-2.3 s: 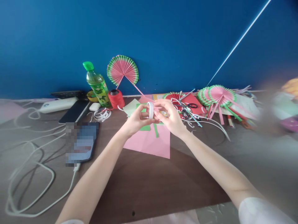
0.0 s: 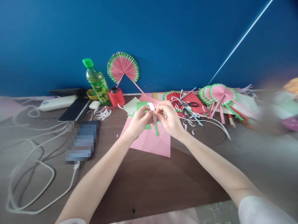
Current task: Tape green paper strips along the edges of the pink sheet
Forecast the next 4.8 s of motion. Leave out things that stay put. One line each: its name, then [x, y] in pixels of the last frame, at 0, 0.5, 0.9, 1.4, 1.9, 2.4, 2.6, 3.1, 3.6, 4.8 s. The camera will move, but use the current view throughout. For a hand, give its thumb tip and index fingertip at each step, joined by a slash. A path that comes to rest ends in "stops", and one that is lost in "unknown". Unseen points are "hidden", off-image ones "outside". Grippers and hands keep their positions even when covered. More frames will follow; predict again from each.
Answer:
white tape roll: [151, 110] [149, 109] [149, 109] [145, 110] [146, 109] [146, 112] [146, 110] [145, 109] [144, 110] [148, 119]
left hand: [154, 110]/[152, 112] [154, 114]/[153, 109] [154, 115]/[153, 108] [147, 108]/[149, 104] [153, 116]/[152, 106] [150, 114]/[152, 107] [153, 117]/[154, 108] [152, 116]/[151, 105] [149, 116]/[153, 105] [152, 118]/[160, 116]
right hand: [156, 112]/[157, 116] [155, 112]/[156, 115] [154, 114]/[156, 117] [152, 117]/[153, 119] [154, 117]/[155, 117] [153, 118]/[158, 116] [154, 116]/[159, 114] [152, 119]/[156, 118] [155, 114]/[154, 112] [160, 111]/[161, 110]

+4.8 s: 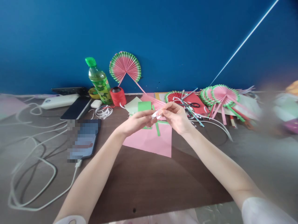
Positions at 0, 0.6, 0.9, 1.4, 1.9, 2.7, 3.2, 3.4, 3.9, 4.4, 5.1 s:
white tape roll: [150, 118] [149, 118] [137, 109] [126, 114] stops
green paper strip: [157, 126] [157, 126] [157, 126] [157, 126] [156, 119] [159, 120] stops
short piece of white tape: [156, 114] [155, 115] [162, 112] [159, 123] [157, 128] stops
left hand: [154, 117]/[162, 115] [150, 118]/[158, 115] [139, 111]/[144, 111] [150, 125]/[151, 117] [155, 134]/[157, 121] [157, 138]/[159, 126] [157, 138]/[158, 126] [157, 138]/[159, 126] [157, 136]/[158, 127] [154, 133]/[157, 128] [155, 133]/[157, 128]
right hand: [163, 111]/[163, 110] [164, 111]/[165, 111] [167, 109]/[166, 106] [159, 126]/[158, 118] [158, 130]/[156, 123] stops

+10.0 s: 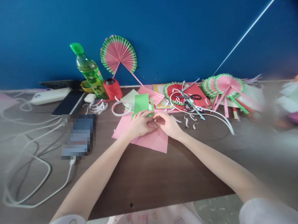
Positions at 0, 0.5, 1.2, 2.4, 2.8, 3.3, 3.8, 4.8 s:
pink paper sheet: [145, 139] [145, 139] [145, 139] [145, 139] [145, 139] [145, 139] [145, 139] [148, 132]
green paper strip: [154, 114] [154, 114] [154, 114] [154, 114] [154, 114] [153, 114] [153, 112] [152, 125]
short piece of white tape: [156, 124] [156, 124] [155, 124] [155, 124] [155, 123] hidden hidden [137, 128]
left hand: [156, 128]/[157, 121] [156, 129]/[157, 120] [156, 128]/[157, 119] [157, 128]/[157, 115] [156, 129]/[156, 114] [155, 128]/[156, 115] [156, 129]/[155, 114] [141, 139]/[147, 114]
right hand: [157, 122]/[154, 120] [156, 122]/[154, 121] [156, 122]/[155, 121] [156, 121]/[153, 125] [161, 120]/[153, 119] [157, 123]/[156, 126] [160, 121]/[152, 121] [161, 114]/[161, 111]

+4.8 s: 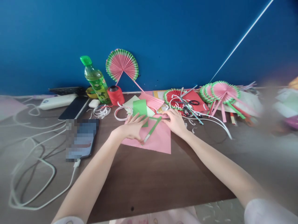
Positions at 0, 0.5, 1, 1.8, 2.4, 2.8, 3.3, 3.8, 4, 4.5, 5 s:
white tape roll: [123, 114] [123, 114] [123, 114] [124, 112] [119, 113] [115, 113] stops
green paper sheet: [140, 110] [140, 111] [140, 113] [140, 114] [140, 114] [140, 113] [138, 116] [138, 114] [139, 114] [147, 111] [151, 114]
green paper strip: [153, 129] [148, 126] [146, 128] [146, 128] [147, 134] stops
left hand: [143, 143]/[148, 118] [136, 138]/[146, 121] [133, 135]/[140, 119] [121, 118]/[124, 117] [120, 118]/[120, 119] [145, 127]/[143, 113] [143, 136]/[141, 119] [147, 128]/[142, 113] [147, 125]/[143, 113] [153, 122]/[153, 112] unknown
right hand: [162, 119]/[162, 116] [161, 119]/[157, 118] [156, 126]/[152, 126] [158, 127]/[154, 129] [163, 121]/[156, 121] [161, 121]/[155, 115] [156, 128]/[153, 123] [160, 122]/[157, 118] [163, 119]/[158, 117] [157, 117]/[155, 119] [157, 120]/[161, 121]

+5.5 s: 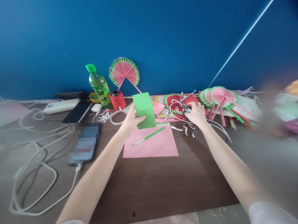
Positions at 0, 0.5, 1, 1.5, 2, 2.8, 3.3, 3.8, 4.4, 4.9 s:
green paper sheet: [144, 110] [143, 110] [141, 109] [140, 111] [133, 102] [137, 105] [137, 105] [137, 105] [137, 105] [132, 104]
black-handled scissors: [187, 108] [187, 109] [189, 107] [196, 96] [158, 125] [157, 126] [157, 126] [157, 126] [157, 126] [159, 124]
left hand: [148, 117]/[141, 102] [146, 117]/[142, 105] [144, 116]/[140, 105] [144, 115]/[139, 104] [138, 109]/[131, 99] [142, 111]/[134, 97] [142, 111]/[135, 99] [142, 111]/[135, 99] [142, 111]/[135, 99] [136, 109]/[129, 100]
right hand: [185, 112]/[186, 106] [185, 114]/[188, 104] [189, 112]/[193, 102] [189, 104]/[192, 97] [157, 131]/[154, 127] [156, 132]/[153, 128] [156, 133]/[154, 129] [156, 133]/[154, 130] [156, 134]/[154, 130] [160, 128]/[156, 131]

